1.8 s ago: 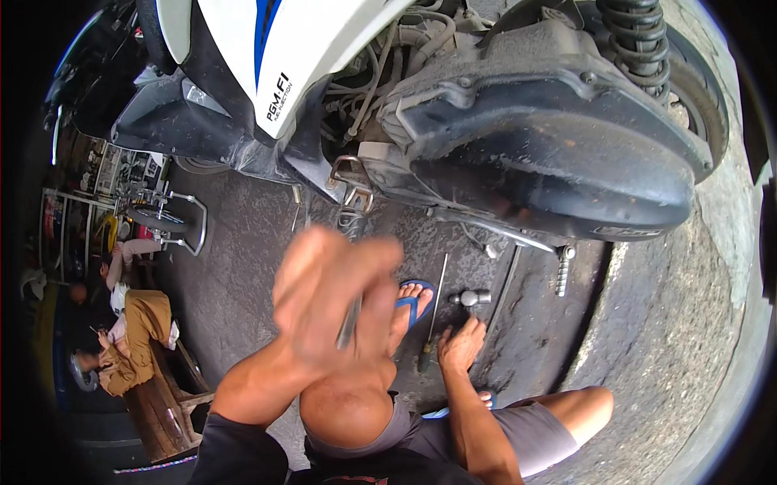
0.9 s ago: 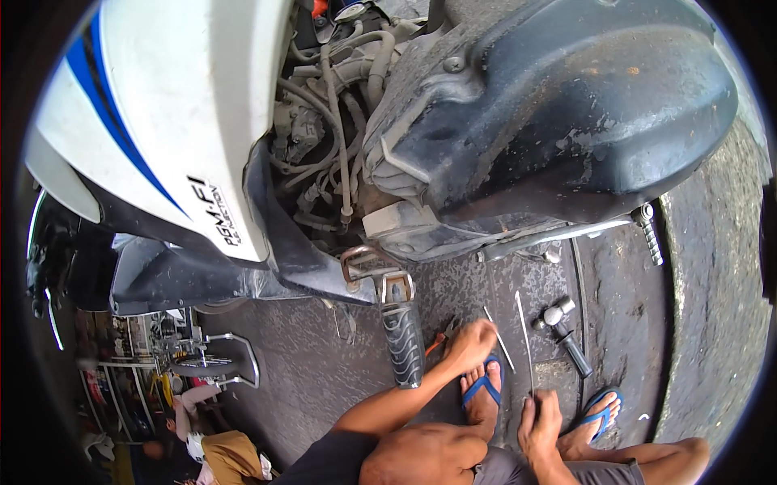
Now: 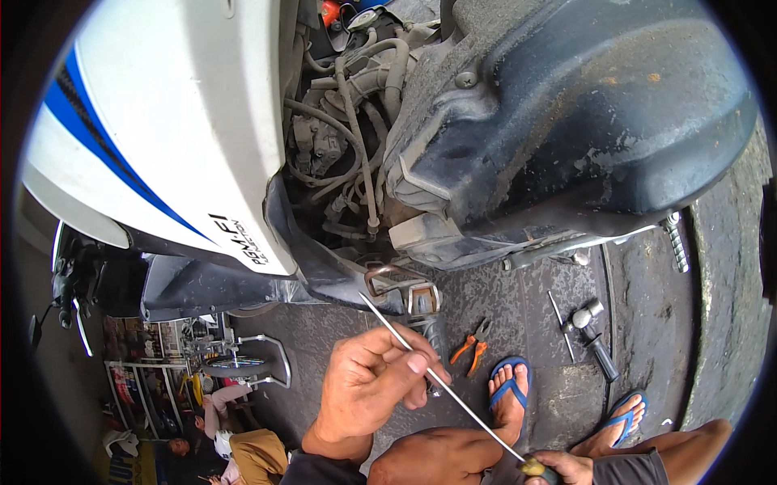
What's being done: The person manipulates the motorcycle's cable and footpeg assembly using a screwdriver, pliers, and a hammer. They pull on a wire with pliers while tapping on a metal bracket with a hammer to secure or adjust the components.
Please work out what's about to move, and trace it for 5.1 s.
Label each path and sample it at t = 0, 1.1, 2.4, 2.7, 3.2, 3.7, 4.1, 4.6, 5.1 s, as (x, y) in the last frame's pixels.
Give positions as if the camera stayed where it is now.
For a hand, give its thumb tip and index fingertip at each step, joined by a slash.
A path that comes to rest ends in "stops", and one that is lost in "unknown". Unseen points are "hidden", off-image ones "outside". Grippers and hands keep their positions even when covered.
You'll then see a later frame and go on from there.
long screwdriver with yellow and dark handle: (467, 410) (407, 313) (397, 289) (400, 301) (406, 298) (409, 295) (407, 289) (403, 272) (410, 280)
left hand: (420, 349)/(435, 352) (379, 296)/(419, 305) (399, 303)/(392, 276) (394, 273)/(393, 269) (399, 285)/(390, 254) (403, 282)/(389, 246) (401, 282)/(383, 244) (404, 298)/(383, 253) (412, 304)/(387, 258)
right hand: (530, 476)/(531, 457) (464, 398)/(429, 387) (438, 395)/(449, 388) (443, 401)/(446, 374) (441, 405)/(466, 363) (454, 402)/(481, 371) (461, 385)/(462, 353) (452, 387)/(465, 355) (465, 370)/(476, 342)

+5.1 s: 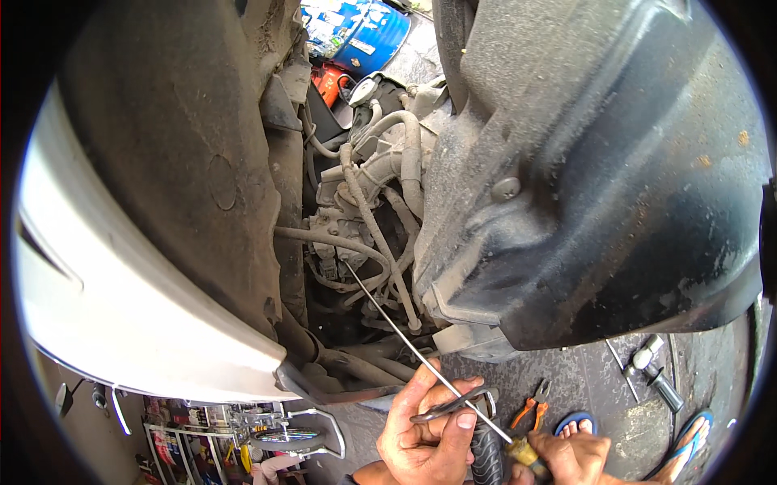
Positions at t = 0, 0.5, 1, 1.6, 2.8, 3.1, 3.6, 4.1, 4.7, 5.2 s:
long screwdriver with yellow and dark handle: (455, 392) (493, 406) (629, 401) (616, 388) (609, 379) stops
thin metal rod: (623, 371) (623, 371) (623, 371) (623, 371) (623, 371) (623, 371) (621, 370) outside outside hidden
left hand: (462, 406)/(429, 359) (447, 392)/(423, 348) (453, 391)/(440, 355) (452, 391)/(443, 365) (449, 388)/(447, 372) (431, 396)/(419, 359) outside outside/(543, 479) (607, 470)/(597, 464) outside
right hand: (522, 459)/(532, 431) (571, 473)/(570, 455) (644, 435)/(651, 424) (629, 419)/(639, 408) (627, 414)/(640, 400) (627, 411)/(639, 399) (642, 394)/(643, 393) (569, 484)/(578, 477) (641, 459)/(640, 452) unknown

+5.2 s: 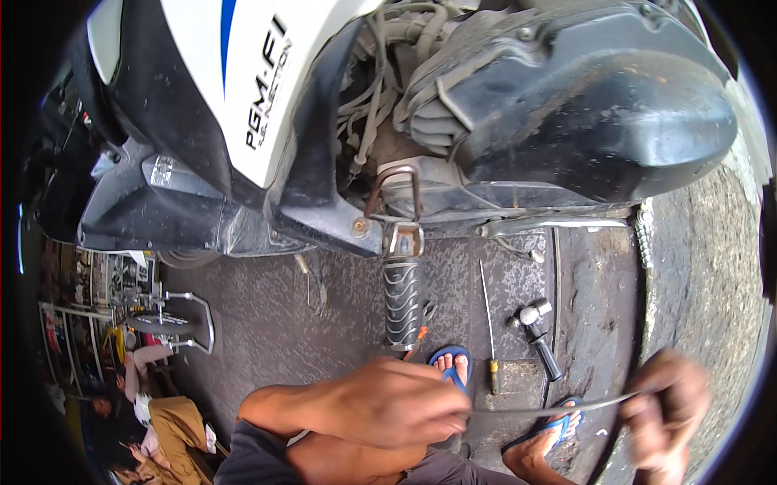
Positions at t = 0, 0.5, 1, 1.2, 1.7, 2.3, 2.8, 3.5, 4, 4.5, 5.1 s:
thin metal rod: (552, 410) (395, 105) (352, 116) (354, 123) (348, 123) (326, 130) (308, 131) (311, 124) (318, 126) hidden hidden
left hand: (447, 411)/(446, 397) (348, 251)/(306, 195) (385, 187)/(347, 117) (383, 195)/(347, 115) (383, 199)/(346, 114) (402, 186)/(327, 121) (336, 194)/(312, 147) (317, 197)/(301, 134) (323, 202)/(304, 141) (314, 317)/(306, 297) (333, 307)/(337, 298)
right hand: (622, 376)/(628, 376) (498, 133)/(507, 128) (426, 141)/(436, 123) (423, 147)/(434, 127) (417, 154)/(430, 133) (384, 187)/(393, 158) (344, 208)/(358, 157) (342, 221)/(356, 162) (375, 169)/(379, 153) (394, 108)/(403, 108) (414, 95)/(419, 98)

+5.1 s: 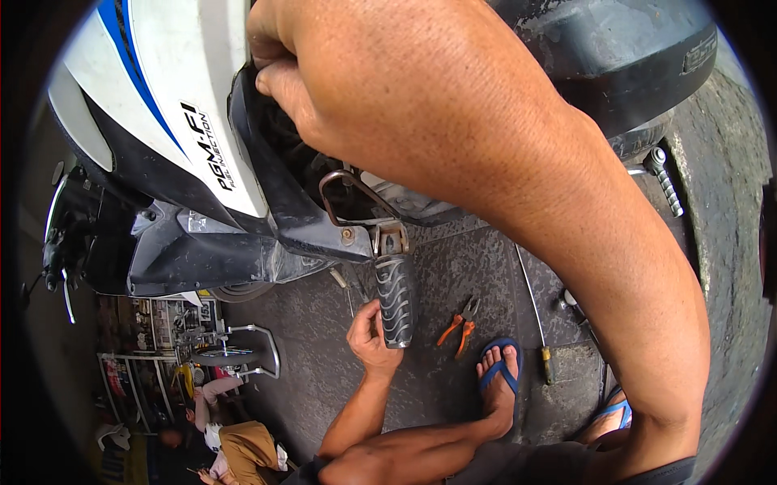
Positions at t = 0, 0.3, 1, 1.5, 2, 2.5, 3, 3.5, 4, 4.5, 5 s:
thin metal rod: hidden hidden hidden hidden (316, 67) (319, 70) (317, 75) (311, 77) (318, 89) hidden hidden
orange-handled pliers: (461, 324) (461, 324) (466, 324) (329, 312) (277, 221) (272, 203) (296, 194) (288, 188) (296, 172) (292, 181) (288, 172)
left hand: (381, 309)/(385, 300) (332, 298)/(333, 278) (474, 345)/(463, 336) (318, 417)/(382, 339) (284, 276)/(343, 217) (289, 246)/(342, 208) (307, 242)/(350, 192) (304, 221)/(346, 184) (321, 261)/(349, 204) (310, 285)/(338, 213) (292, 279)/(319, 213)
right hand: (309, 97)/(331, 95) (328, 71)/(357, 84) (321, 80)/(336, 66) (325, 71)/(340, 59) (325, 67)/(342, 54) (328, 67)/(340, 55) (331, 71)/(338, 60) (325, 67)/(335, 56) (337, 95)/(330, 57) (578, 333)/(596, 309) (589, 350)/(599, 331)

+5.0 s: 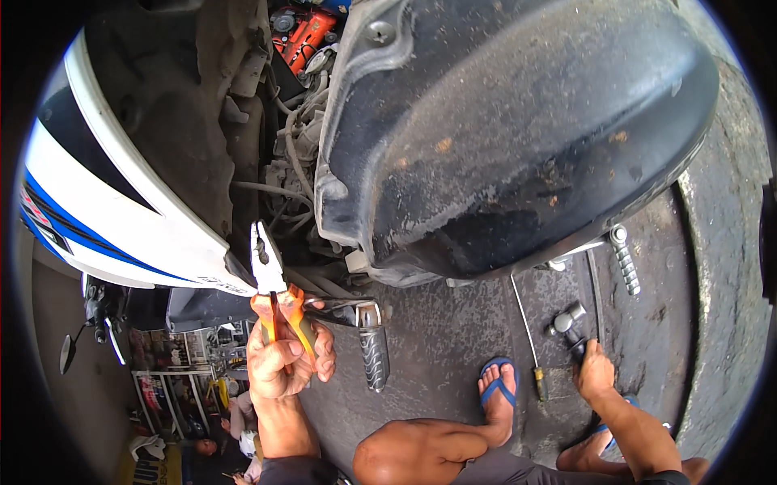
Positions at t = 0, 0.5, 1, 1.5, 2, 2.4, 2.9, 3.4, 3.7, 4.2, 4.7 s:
thin metal rod: hidden hidden hidden (287, 233) (283, 256) (287, 242) (288, 242) (286, 242) (274, 256) (280, 248) (293, 245)
orange-handled pliers: (277, 297) (273, 290) (284, 285) (316, 297) (354, 387) (399, 391) (445, 387) (461, 382) (462, 383) (465, 385) (468, 386)
ball-peen hammer with black handle: (577, 341) (576, 340) (537, 357) stops
left hand: (296, 349)/(310, 296) (290, 345)/(306, 292) (303, 344)/(316, 288) (324, 359)/(327, 289) (340, 425)/(337, 366) (384, 408)/(398, 385) (435, 406)/(446, 386) (454, 416)/(466, 396) (454, 430)/(468, 410) (456, 423)/(467, 404) (460, 406)/(468, 387)
right hand: (581, 367)/(591, 349) (583, 367)/(591, 348) (479, 362)/(483, 352) (310, 261)/(303, 249) (331, 275)/(318, 260) (327, 263)/(319, 250) (326, 265)/(315, 249) (327, 272)/(314, 254) (306, 310)/(299, 287) (306, 307)/(302, 286) (324, 296)/(317, 273)

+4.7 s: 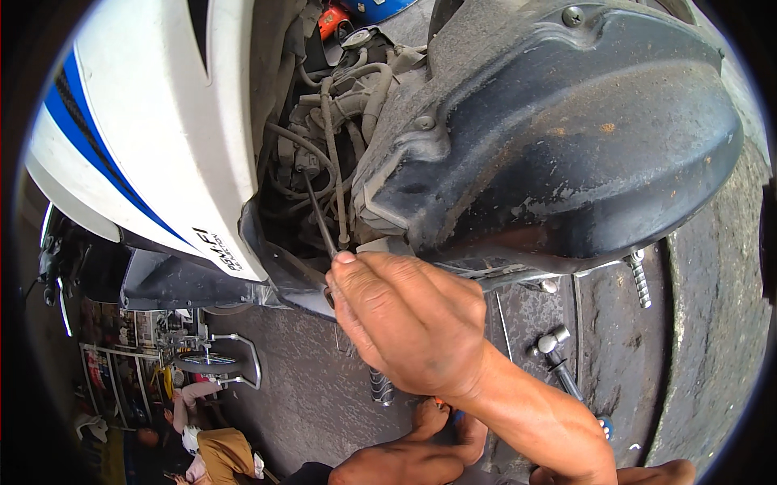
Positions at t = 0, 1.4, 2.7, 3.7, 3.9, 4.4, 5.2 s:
thin metal rod: (321, 218) (305, 214) (326, 230) (299, 211) (299, 209) (297, 209) (291, 218)
orange-handled pliers: (439, 404) (435, 395) (301, 300) (294, 311) (292, 311) (284, 311) (264, 319)
left hand: (430, 423)/(438, 405) (447, 411)/(448, 394) (266, 391)/(327, 301) (292, 370)/(323, 337) (287, 366)/(318, 338) (280, 368)/(313, 335) (280, 362)/(290, 336)
right hand: (348, 287)/(348, 257) (349, 266)/(343, 246) (347, 258)/(339, 248) (326, 318)/(321, 257) (322, 316)/(321, 257) (314, 313)/(313, 266) (299, 317)/(300, 286)

